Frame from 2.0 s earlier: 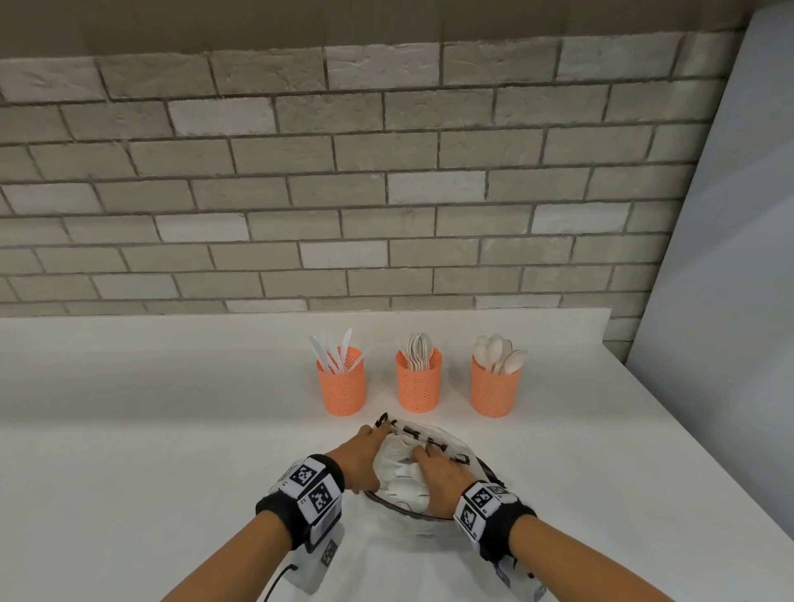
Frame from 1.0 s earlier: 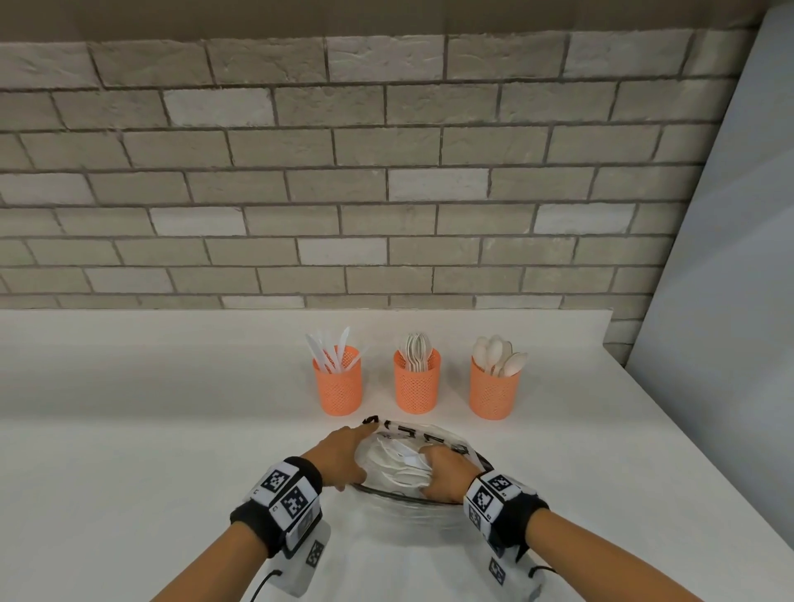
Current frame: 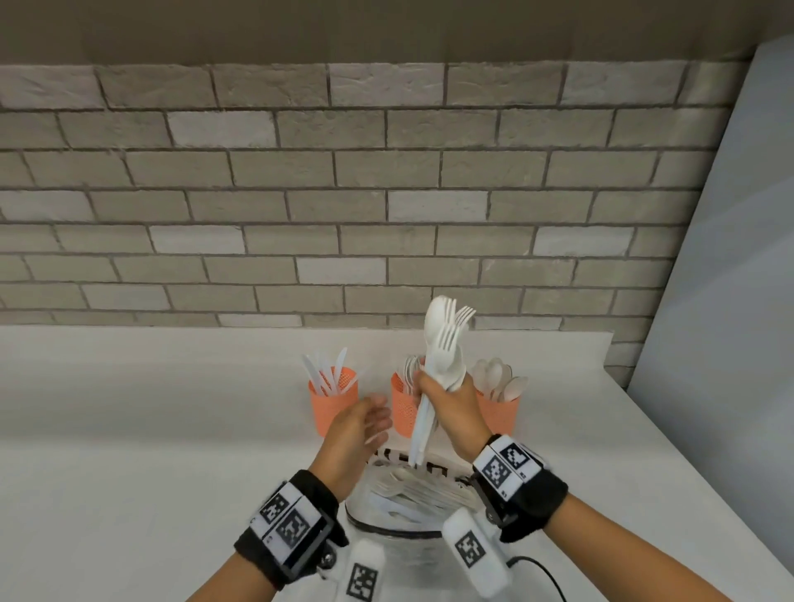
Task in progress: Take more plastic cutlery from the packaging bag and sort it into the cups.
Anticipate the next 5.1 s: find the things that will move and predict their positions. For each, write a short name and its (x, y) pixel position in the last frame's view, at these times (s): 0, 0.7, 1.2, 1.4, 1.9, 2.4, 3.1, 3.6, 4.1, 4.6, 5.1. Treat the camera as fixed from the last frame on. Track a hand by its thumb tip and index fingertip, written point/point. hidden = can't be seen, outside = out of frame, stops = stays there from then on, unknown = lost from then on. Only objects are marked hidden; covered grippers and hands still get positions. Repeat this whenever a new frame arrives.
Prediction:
bunch of white plastic cutlery with spoons: (438, 370) (418, 370) (417, 383) (422, 383) (452, 378) (445, 409) (448, 412) (452, 411) (461, 412) (463, 415) (454, 419)
bunch of white plastic knives: hidden hidden hidden hidden hidden hidden (426, 384) (424, 386) (367, 369) (394, 365) (378, 352)
left hand: (374, 398)/(391, 402) (418, 419)/(435, 412) (408, 404)/(428, 394) (410, 404)/(427, 396) (416, 388)/(428, 378) (428, 338)/(425, 348) (421, 330)/(415, 337) (417, 341)/(419, 351) (392, 346)/(394, 361) (420, 348)/(424, 366) (376, 327)/(397, 340)
right hand: (415, 376)/(419, 383) (389, 379)/(402, 364) (381, 403)/(394, 383) (388, 405)/(394, 388) (419, 393)/(424, 391) (409, 428)/(416, 422) (417, 407)/(423, 415) (427, 398)/(418, 408) (428, 426)/(434, 416) (441, 442)/(417, 423) (431, 445)/(407, 413)

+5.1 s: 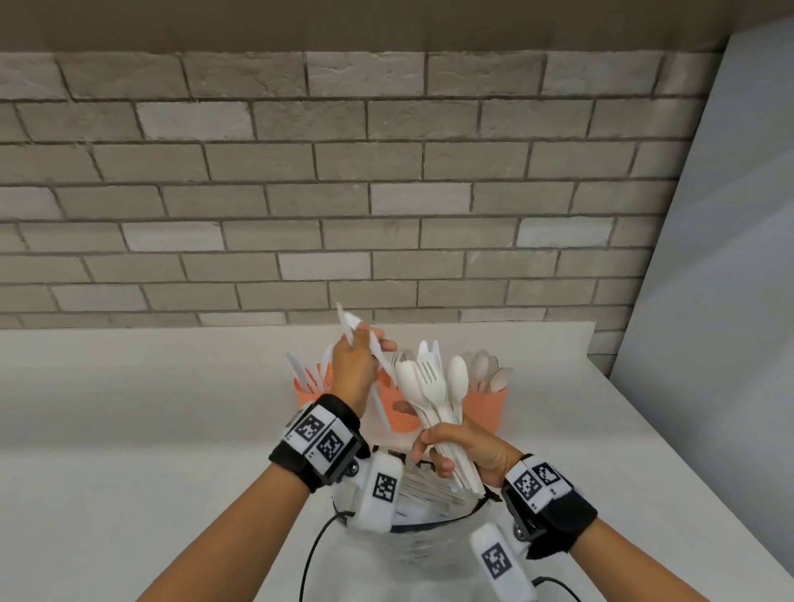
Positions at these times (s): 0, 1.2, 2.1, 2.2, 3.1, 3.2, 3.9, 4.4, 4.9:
bunch of white plastic cutlery with spoons: (440, 412) (441, 393) (444, 400) (446, 401) (449, 400) (447, 399) (436, 398) (461, 391) (459, 390)
bunch of white plastic knives: (363, 348) (390, 360) (332, 323) (334, 333) (370, 345) (376, 358) (366, 352) (288, 328) (318, 354)
left hand: (360, 322)/(382, 335) (421, 354)/(413, 358) (324, 285)/(342, 293) (342, 297)/(348, 308) (395, 326)/(389, 341) (404, 328)/(396, 350) (376, 321)/(390, 339) (293, 293)/(297, 321) (335, 339)/(325, 341)
right hand: (419, 439)/(394, 408) (442, 404)/(445, 388) (419, 420)/(422, 412) (414, 413)/(420, 417) (423, 415)/(416, 421) (423, 413)/(416, 418) (413, 413)/(403, 422) (437, 387)/(442, 399) (433, 388)/(434, 393)

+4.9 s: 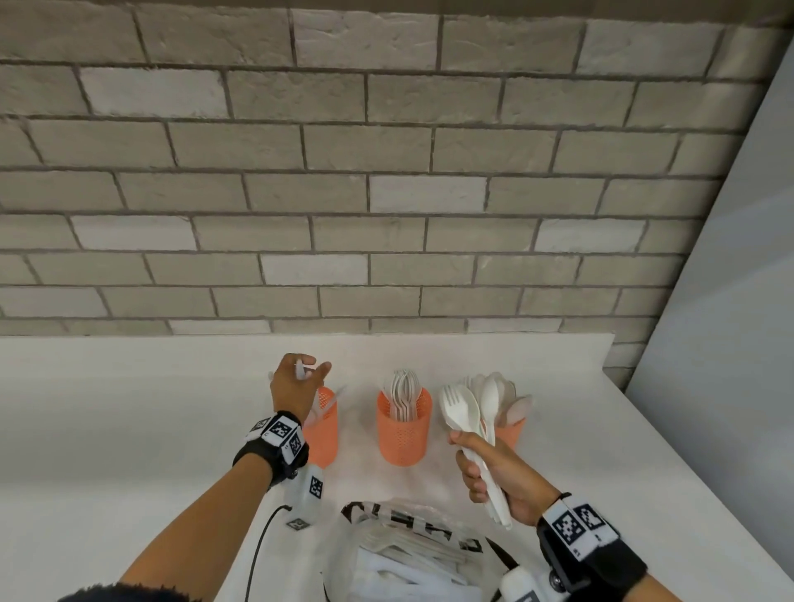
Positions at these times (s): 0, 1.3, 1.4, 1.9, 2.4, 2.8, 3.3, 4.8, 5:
bunch of white plastic cutlery with spoons: (478, 436) (466, 441) (468, 441) (468, 438) (467, 438) (458, 443) (485, 448) (507, 440) (549, 427)
bunch of white plastic knives: (306, 385) (294, 412) (294, 412) hidden hidden hidden hidden hidden hidden
bunch of white plastic forks: hidden (416, 423) (370, 400) (398, 418) (407, 408) (407, 405) (336, 356) (390, 411) (379, 403)
left hand: (327, 362)/(315, 364) (406, 383)/(409, 393) (385, 376)/(391, 384) (440, 407)/(437, 412) (443, 398)/(433, 392) (429, 381)/(440, 389) (350, 318)/(360, 335) (393, 350)/(417, 380) (394, 354)/(397, 386)
right hand: (446, 433)/(448, 438) (438, 438)/(434, 433) (450, 444)/(449, 430) (465, 482)/(476, 444) (473, 439)/(475, 404) (463, 443)/(468, 409) (450, 434)/(454, 448) (471, 415)/(455, 414) (506, 397)/(513, 419)

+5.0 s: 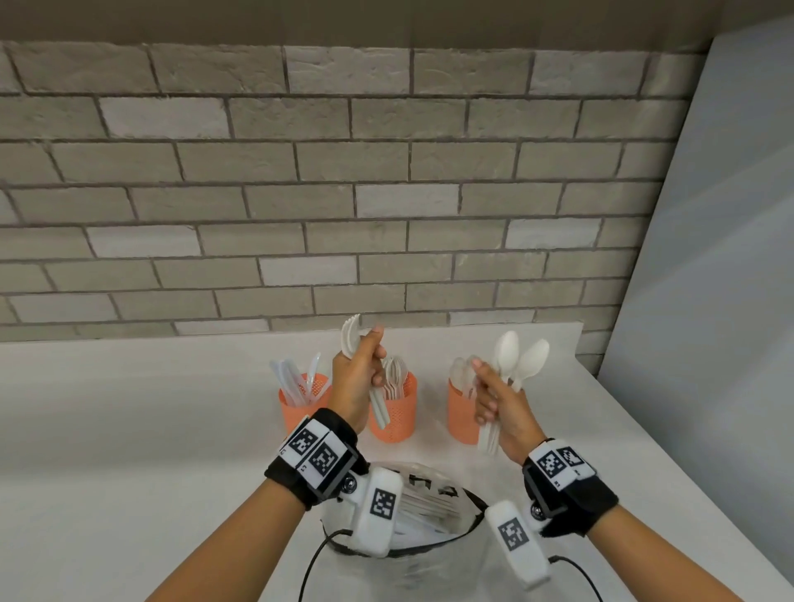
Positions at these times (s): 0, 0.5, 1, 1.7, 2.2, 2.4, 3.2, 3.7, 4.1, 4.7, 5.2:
clear plastic packaging bag: (419, 529) (419, 529) (419, 529) (419, 529) (419, 529) (419, 529) (397, 533) (396, 533) (395, 527) (390, 526) (389, 521)
bunch of white plastic cutlery with spoons: (506, 382) (516, 349) (475, 364) (463, 370) (466, 371) (466, 371) (466, 371) hidden hidden hidden hidden
bunch of white plastic forks: (366, 369) (362, 353) (388, 354) (403, 367) (398, 371) (396, 372) (386, 380) hidden hidden hidden hidden
bunch of white plastic cutlery with forks: hidden hidden hidden hidden hidden hidden hidden (382, 505) (380, 497) (370, 498) (369, 491)
left hand: (378, 328)/(381, 353) (359, 316)/(368, 344) (393, 326)/(397, 345) (400, 369)/(398, 355) (417, 370)/(392, 349) (430, 358)/(396, 338) (360, 512)/(373, 498) (338, 527)/(363, 469) (333, 514)/(364, 464) (334, 511)/(361, 467) (334, 507)/(354, 462)
right hand: (473, 363)/(478, 380) (493, 326)/(490, 347) (452, 363)/(458, 356) (467, 367)/(459, 355) (465, 367)/(464, 352) (455, 368)/(465, 342) (395, 531)/(402, 486) (391, 527)/(395, 486) (387, 515)/(394, 481) (384, 518)/(391, 484) (379, 514)/(390, 487)

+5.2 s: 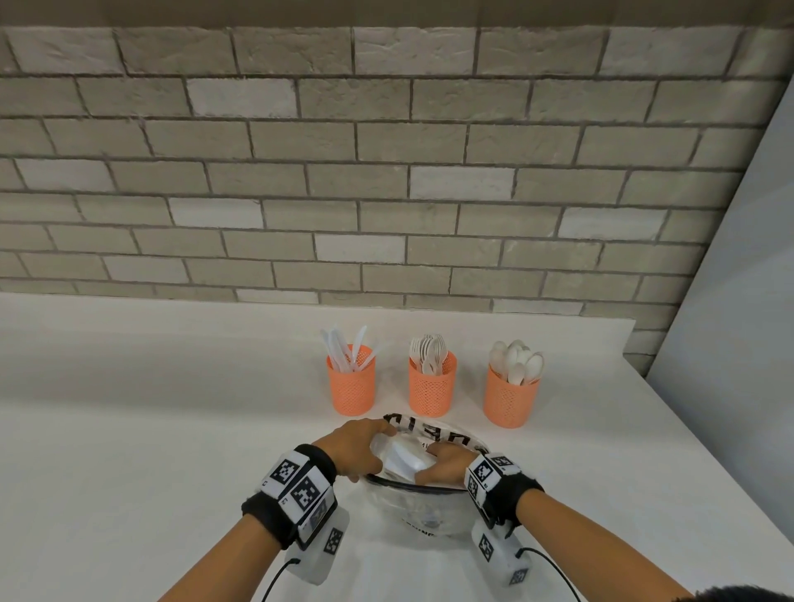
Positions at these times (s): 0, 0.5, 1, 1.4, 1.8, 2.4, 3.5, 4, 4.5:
bunch of white plastic cutlery with forks: (406, 457) (408, 455) (417, 452) (419, 427) (477, 360) (465, 342) (473, 345) (475, 356) (481, 364)
bunch of white plastic knives: hidden hidden hidden hidden hidden hidden (449, 316) (447, 312) (418, 332)
left hand: (375, 463)/(394, 426) (378, 451)/(386, 419) (381, 453)/(388, 420) (383, 464)/(390, 430) (404, 392)/(402, 392) (444, 366)/(476, 371) (470, 320)/(454, 325) (447, 299)/(442, 302) (426, 312)/(429, 314)
right hand: (414, 478)/(425, 457) (415, 479)/(420, 470) (411, 471)/(415, 466) (408, 455)/(408, 444) (446, 344)/(455, 350) (431, 353)/(446, 353) (461, 361)/(468, 354) (458, 380)/(467, 373) (458, 370)/(455, 369)

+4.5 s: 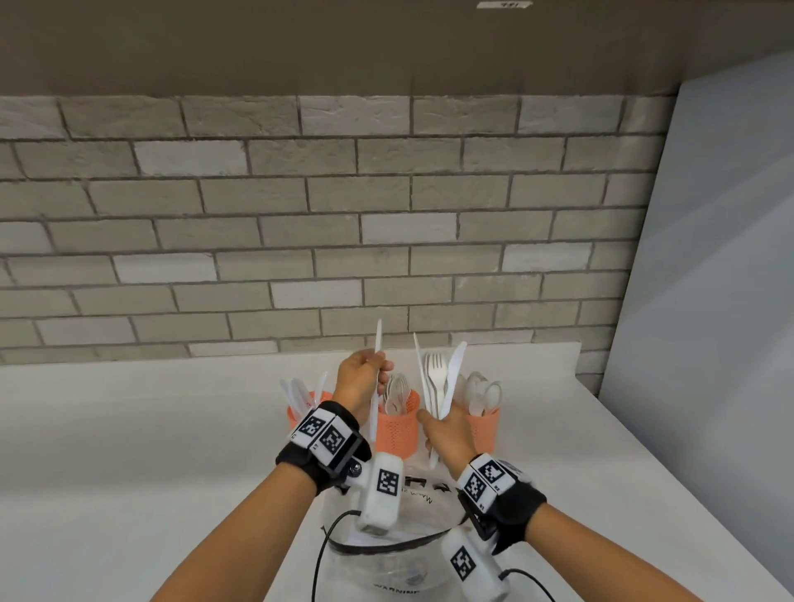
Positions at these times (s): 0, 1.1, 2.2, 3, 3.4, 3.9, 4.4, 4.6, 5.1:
bunch of white plastic cutlery with forks: (439, 400) (424, 395) (432, 395) (414, 408) (411, 407) (415, 401) (420, 384) (418, 377) (425, 385)
bunch of white plastic knives: (376, 374) (384, 360) (404, 364) (294, 350) (304, 355) (319, 393) (304, 391) stops
left hand: (383, 353)/(385, 355) (391, 358)/(390, 362) (422, 372)/(414, 380) (306, 319)/(307, 342) (319, 333)/(317, 359) (328, 357)/(332, 375) (379, 348)/(382, 361) (418, 368)/(408, 384) (420, 381)/(418, 387)
right hand: (418, 408)/(415, 407) (399, 400)/(404, 405) (419, 405)/(435, 402) (405, 403)/(401, 421) (402, 409)/(398, 417) (401, 396)/(394, 401) (423, 384)/(415, 399) (416, 383)/(409, 399) (429, 392)/(419, 402)

